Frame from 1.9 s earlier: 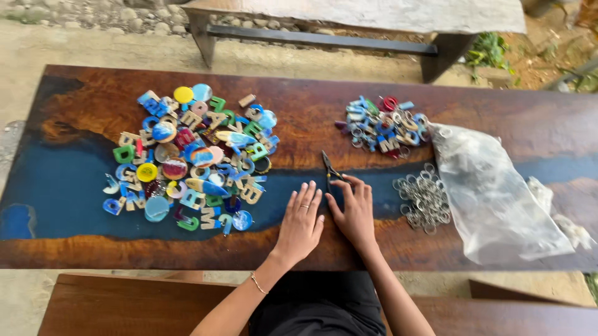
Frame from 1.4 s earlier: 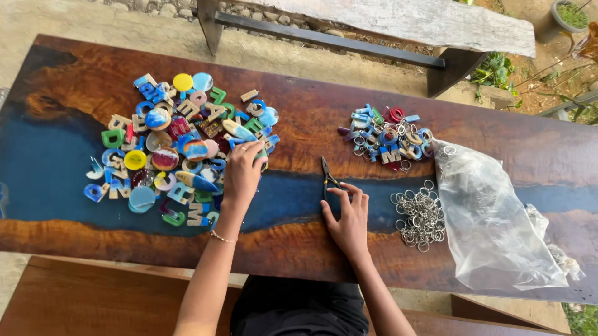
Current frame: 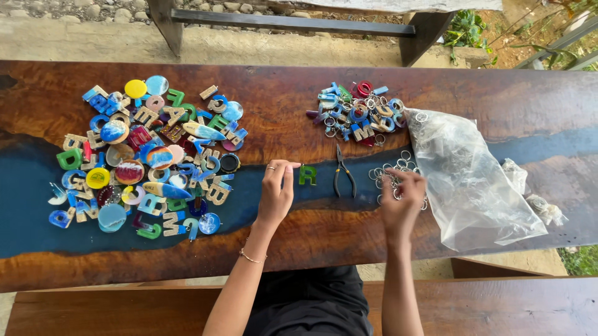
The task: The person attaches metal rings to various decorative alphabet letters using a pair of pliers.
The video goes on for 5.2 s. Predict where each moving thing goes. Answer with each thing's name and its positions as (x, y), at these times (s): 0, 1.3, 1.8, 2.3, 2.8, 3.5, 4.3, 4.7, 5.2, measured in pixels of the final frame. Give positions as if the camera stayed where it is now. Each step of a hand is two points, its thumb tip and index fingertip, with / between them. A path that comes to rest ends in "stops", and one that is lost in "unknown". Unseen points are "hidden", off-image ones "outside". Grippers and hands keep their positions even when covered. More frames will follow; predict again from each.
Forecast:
black-handled pliers: (342, 170) (342, 170) (342, 170) (324, 145) (322, 140) (324, 142) (318, 138) (315, 141) (315, 142)
metal key ring with chain: hidden (331, 166) (298, 146) (295, 150) (293, 149) (309, 157) (300, 150) (293, 151) (291, 147)
left hand: (290, 166)/(301, 166) (328, 175)/(329, 163) (299, 147)/(297, 141) (294, 146)/(296, 143) (291, 143)/(293, 141) (308, 159)/(309, 156) (299, 150)/(298, 146) (294, 148)/(293, 144) (292, 146)/(292, 144)
right hand: (384, 178)/(387, 170) (355, 157)/(347, 153) (327, 166)/(344, 159) (342, 149)/(329, 160) (336, 143)/(318, 146) (311, 158)/(335, 169) (329, 147)/(313, 150) (328, 150)/(327, 167) (324, 153)/(330, 161)

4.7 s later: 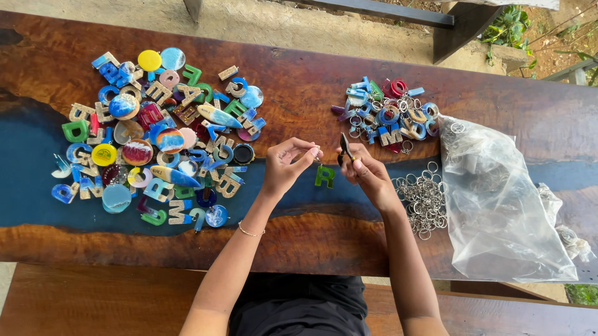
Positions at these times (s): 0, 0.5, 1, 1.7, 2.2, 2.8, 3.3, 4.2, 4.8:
black-handled pliers: (345, 149) (344, 149) (343, 151) (341, 154) (341, 156) (340, 156) (339, 157) (338, 159) (347, 164)
right hand: (357, 161)/(353, 178) (351, 162)/(356, 171) (349, 161)/(353, 167) (347, 164)/(344, 143) (346, 165)/(343, 151) (345, 163)/(340, 148) (345, 164)/(341, 149) (340, 168)/(339, 152) (345, 176)/(344, 158)

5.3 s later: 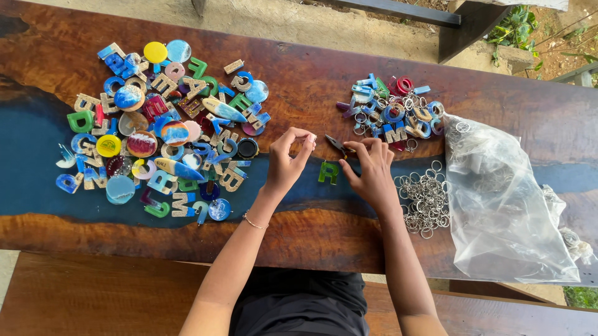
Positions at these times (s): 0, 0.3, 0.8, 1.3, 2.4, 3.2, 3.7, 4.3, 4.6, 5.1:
black-handled pliers: (345, 150) (339, 148) (339, 148) (339, 148) (356, 142) (346, 150) stops
green letter R: (328, 173) (329, 172) (342, 160) (335, 157) (321, 152) stops
metal key ring with chain: (313, 140) (314, 139) (327, 150) (330, 149) (316, 140) stops
left hand: (310, 137)/(314, 140) (311, 137)/(315, 139) (328, 150)/(327, 151) (330, 149)/(330, 150) (315, 137)/(317, 138) (315, 140)/(317, 141) (313, 137)/(317, 139) (315, 140)/(319, 141) stops
right hand: (341, 162)/(347, 147) (325, 181)/(335, 166) (336, 160)/(337, 153) (333, 165)/(336, 152) (365, 149)/(355, 166) (352, 160)/(359, 170) (356, 156)/(357, 167) (353, 157)/(356, 169) stops

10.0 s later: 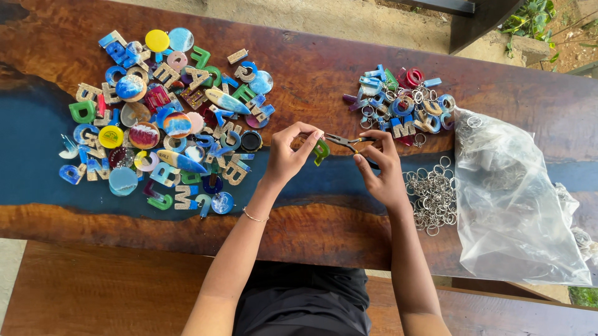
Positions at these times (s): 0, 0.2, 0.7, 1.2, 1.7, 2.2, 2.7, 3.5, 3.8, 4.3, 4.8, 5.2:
black-handled pliers: (349, 143) (349, 143) (351, 142) (354, 137) (318, 176) (321, 172) (348, 151) (331, 170) (335, 189) stops
green letter R: (320, 152) (321, 152) (317, 143) (313, 136) (330, 126) (335, 105) stops
metal key ring with chain: (322, 135) (323, 136) (311, 129) (300, 124) (341, 110) (325, 89) stops
blue and tan letter: (262, 109) (262, 109) (262, 109) (262, 109) (262, 109) (262, 109) (262, 109) (309, 136) (320, 146) (303, 150) (300, 159) (317, 152)
metal key ring with chain: hidden hidden hidden hidden hidden hidden hidden hidden hidden hidden (448, 196) (412, 176)
left hand: (319, 131)/(322, 135) (322, 133)/(324, 137) (311, 126)/(313, 126) (299, 129)/(311, 110) (342, 110)/(353, 85) (322, 96)/(331, 75) (309, 135)/(327, 115) (316, 152)/(310, 121) (326, 161)/(329, 131) (316, 146)/(317, 136) (308, 148)/(319, 137) (334, 155)/(344, 152)
right hand: (356, 152)/(360, 162) (355, 152)/(357, 161) (360, 147)/(359, 160) (363, 146)/(361, 155) (334, 186)/(332, 186) (338, 183)/(335, 184) (364, 165)/(350, 171) (337, 184)/(340, 170) (342, 204)/(344, 190) (421, 194)/(423, 190) (451, 191)/(448, 191) (429, 169)/(421, 168)

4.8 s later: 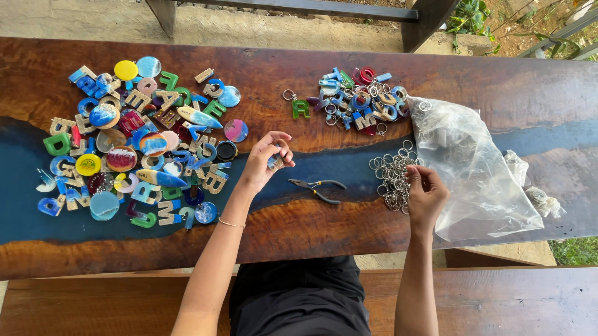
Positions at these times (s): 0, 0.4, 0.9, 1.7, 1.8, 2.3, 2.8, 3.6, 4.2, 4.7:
black-handled pliers: (313, 187) (313, 187) (313, 187) (313, 187) (313, 187) (313, 187) (313, 187) (322, 180) (325, 140) (318, 138)
blue and tan letter: (275, 161) (288, 150) (285, 146) (280, 139) (280, 139) (285, 146) (282, 147) (269, 139) stops
metal key ring with chain: (410, 171) (375, 157) (316, 137) (306, 136) (306, 139) (308, 140) (305, 141) (290, 136) stops
left hand: (280, 148)/(289, 136) (303, 148)/(312, 145) (306, 142)/(312, 136) (298, 133)/(302, 132) (298, 132)/(301, 130) (307, 142)/(308, 140) (304, 141)/(304, 139) (290, 137)/(290, 135) stops
right hand: (411, 166)/(409, 166) (388, 148)/(381, 149) (330, 125)/(326, 128) (319, 134)/(319, 136) (312, 139)/(312, 140) (310, 141)/(311, 138) (307, 140)/(310, 138) (325, 188)/(335, 189) (323, 145)/(315, 148) (325, 140)/(317, 154)

